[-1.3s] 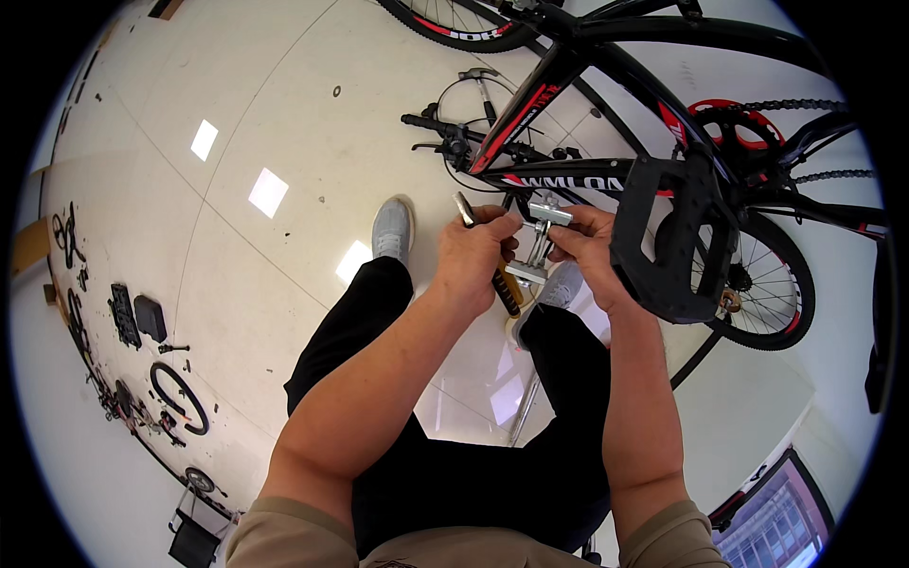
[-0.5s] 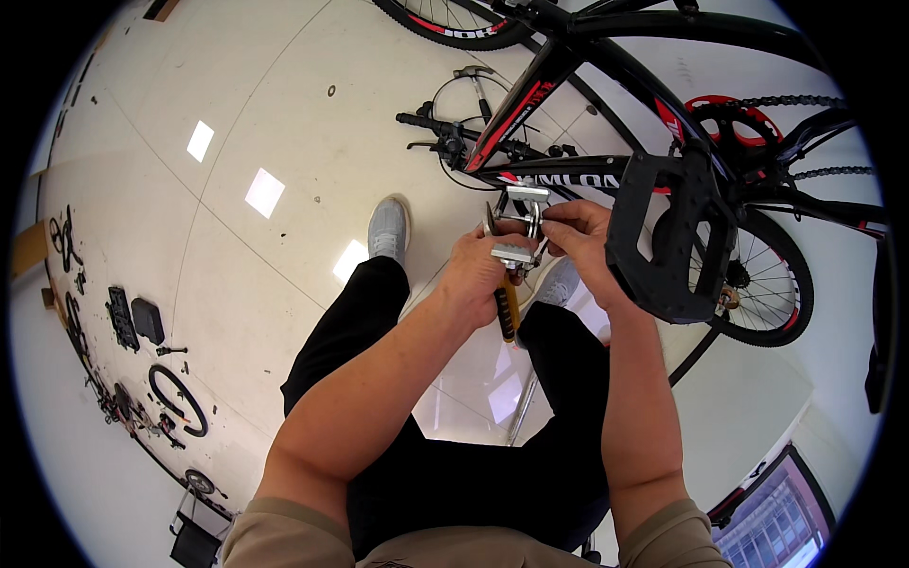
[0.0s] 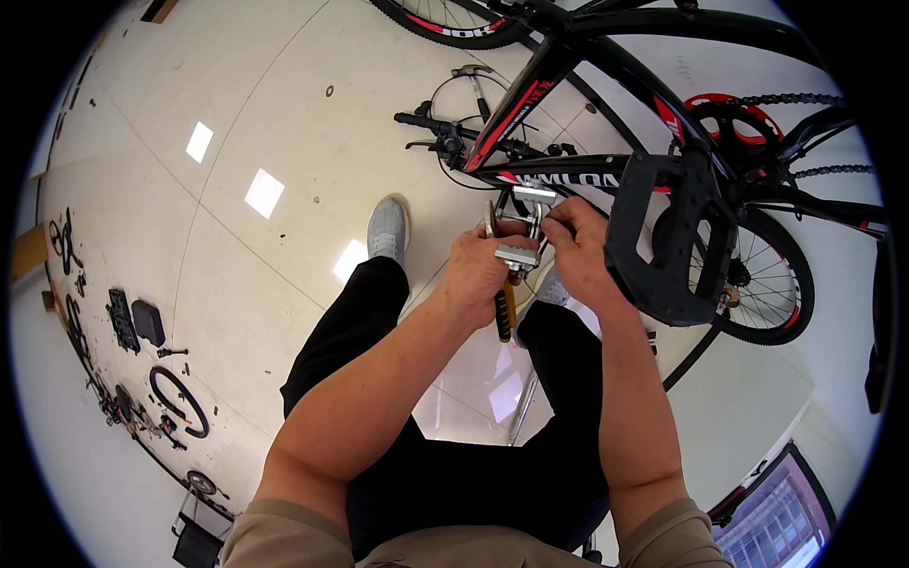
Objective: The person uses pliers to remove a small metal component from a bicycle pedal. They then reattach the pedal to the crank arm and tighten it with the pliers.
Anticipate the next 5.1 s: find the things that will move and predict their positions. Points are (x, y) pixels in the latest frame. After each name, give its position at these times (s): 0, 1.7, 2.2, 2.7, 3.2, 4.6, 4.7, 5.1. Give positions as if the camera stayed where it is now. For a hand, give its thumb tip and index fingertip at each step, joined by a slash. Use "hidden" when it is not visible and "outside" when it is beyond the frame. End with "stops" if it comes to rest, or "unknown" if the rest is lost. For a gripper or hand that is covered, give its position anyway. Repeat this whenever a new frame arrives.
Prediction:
silver brake caliper: (527, 226) (515, 211) (523, 238) (510, 254) (519, 253) (527, 245) stops
yellow-handled pliers: (503, 291) (541, 322) (559, 286) (561, 303) (559, 298) (558, 286) stops
left hand: (534, 242)/(527, 232) (519, 218)/(524, 220) (524, 225)/(525, 227) (522, 242)/(530, 234) (532, 232)/(534, 233) (537, 229)/(531, 239) (537, 230)/(531, 239) (529, 216)/(529, 232)
right hand: (547, 225)/(551, 222) (547, 373)/(535, 362) (569, 343)/(548, 324) (581, 354)/(566, 344) (579, 344)/(560, 324) (565, 324)/(556, 303) (567, 326)/(559, 301) (569, 330)/(555, 295)

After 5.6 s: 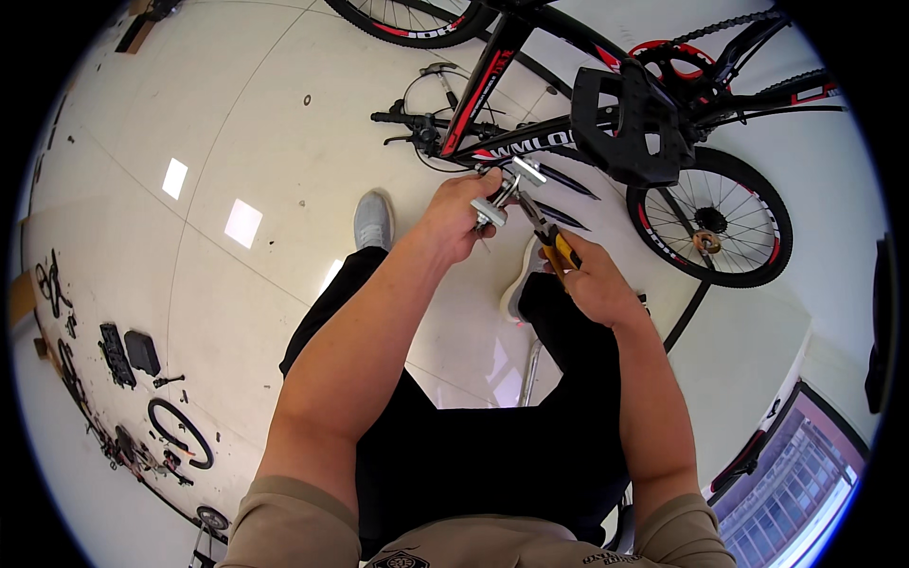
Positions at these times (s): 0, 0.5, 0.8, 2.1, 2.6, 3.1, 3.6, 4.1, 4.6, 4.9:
right hand: (572, 272)/(547, 242) (574, 266)/(548, 241) (559, 271)/(536, 252) (576, 273)/(555, 234) (577, 273)/(555, 226) (563, 279)/(546, 254) (563, 279)/(537, 260) (564, 291)/(532, 262) (576, 276)/(553, 234) (567, 268)/(551, 226)

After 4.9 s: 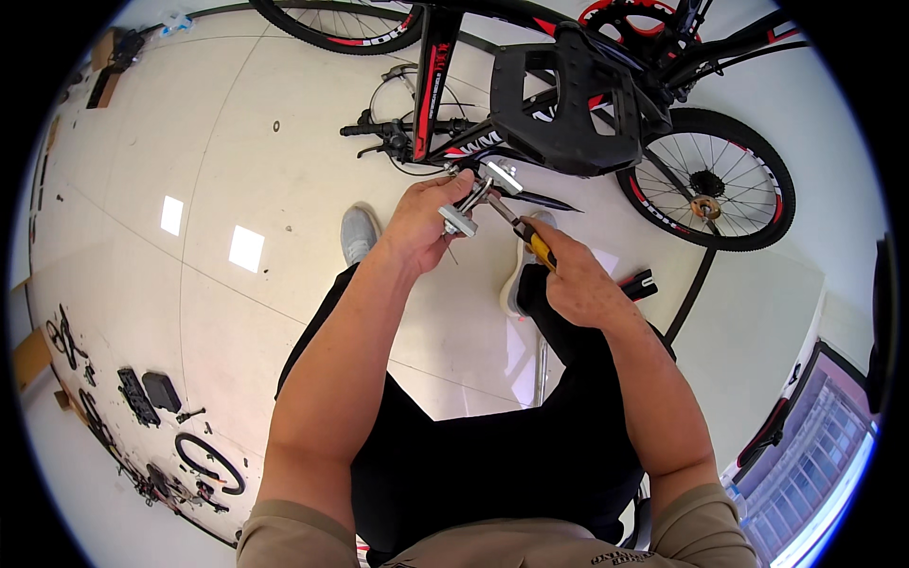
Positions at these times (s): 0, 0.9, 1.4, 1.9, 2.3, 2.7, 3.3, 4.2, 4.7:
right hand: (552, 261)/(530, 220) (551, 275)/(531, 251) (542, 277)/(522, 262) (541, 290)/(507, 267) (547, 269)/(521, 233) (546, 266)/(524, 223) (545, 273)/(529, 247) (538, 274)/(519, 252) (506, 194)/(502, 196)

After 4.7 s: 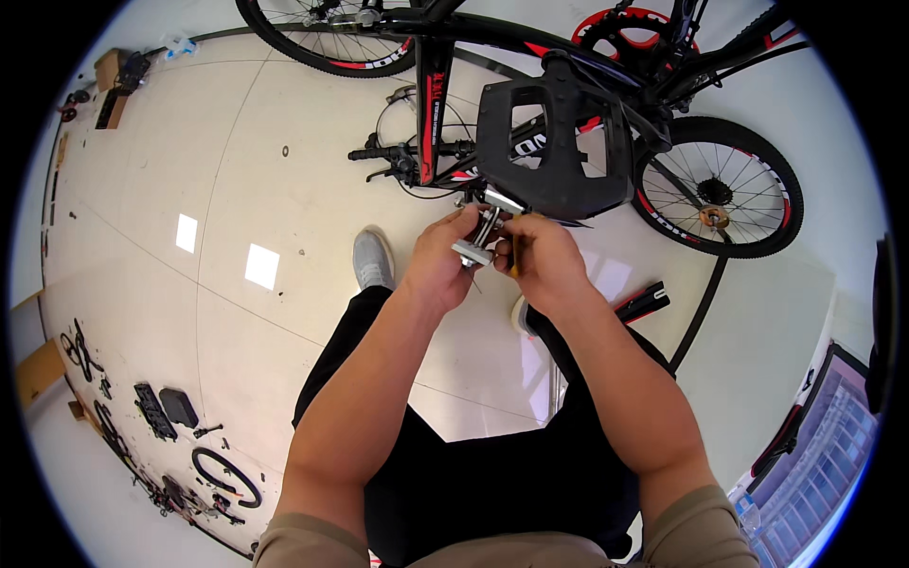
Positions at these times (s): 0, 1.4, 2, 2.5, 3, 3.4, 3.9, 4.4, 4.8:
yellow-handled pliers: (514, 251) (499, 172) (505, 169) stops
left hand: (474, 205)/(492, 209) (441, 192)/(460, 193) (454, 199)/(466, 194) (454, 199)/(467, 196) (448, 194)/(468, 195) stops
right hand: (510, 220)/(507, 222) (490, 200)/(483, 206) (494, 200)/(492, 216) (496, 198)/(493, 211) (495, 202)/(493, 216) (498, 215)/(496, 213) (499, 214)/(495, 209) (499, 213)/(495, 211) (502, 209)/(496, 202)

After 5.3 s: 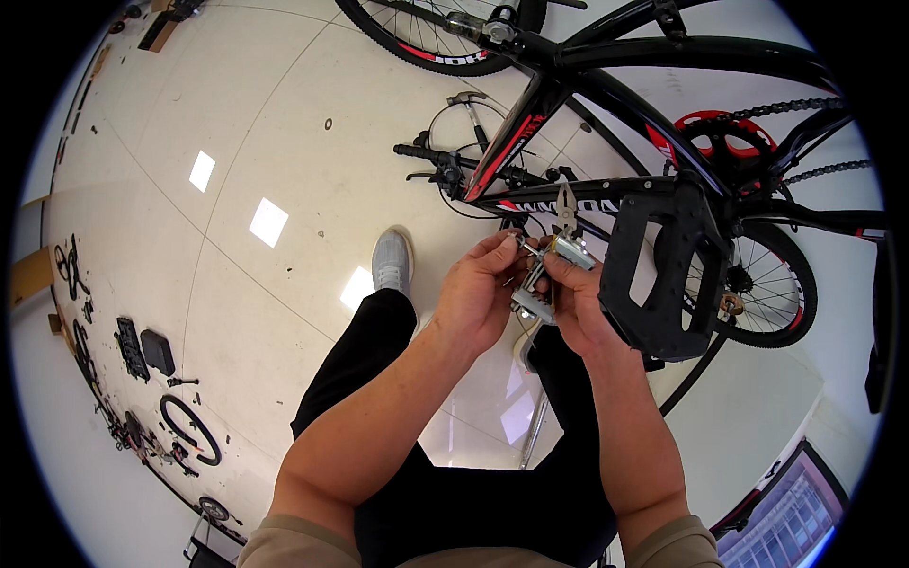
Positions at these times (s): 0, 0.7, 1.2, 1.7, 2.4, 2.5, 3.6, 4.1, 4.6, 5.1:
left hand: (508, 237)/(524, 232) (513, 245)/(515, 237) (512, 244)/(514, 239) (513, 245)/(512, 240) (513, 245)/(512, 240) (513, 245)/(511, 240) (512, 246)/(510, 243) (516, 248)/(504, 230) (519, 251)/(502, 237) (526, 248)/(526, 241)
right hand: (547, 264)/(543, 252) (543, 269)/(539, 257) (541, 271)/(538, 263) (541, 260)/(539, 269) (545, 256)/(542, 274) (545, 256)/(542, 274) (545, 255)/(540, 272) (543, 259)/(538, 268) (541, 266)/(534, 252) (560, 258)/(550, 242)

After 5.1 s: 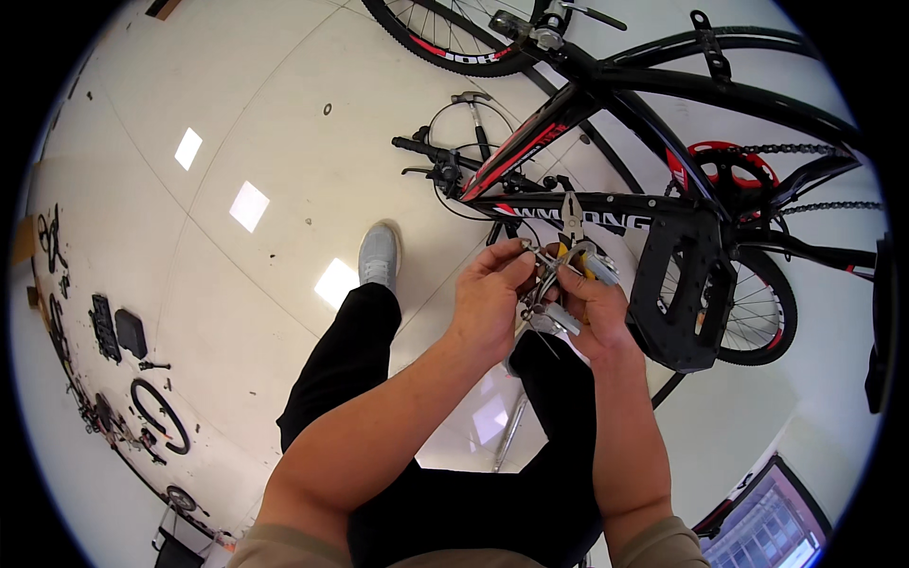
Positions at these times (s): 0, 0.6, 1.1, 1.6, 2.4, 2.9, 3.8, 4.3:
left hand: (528, 254)/(527, 247) (532, 253)/(524, 251) (531, 254)/(524, 249) (530, 253)/(522, 250) (511, 243)/(522, 242) (511, 236)/(524, 242) (521, 241)/(530, 243) (522, 251)/(528, 251)

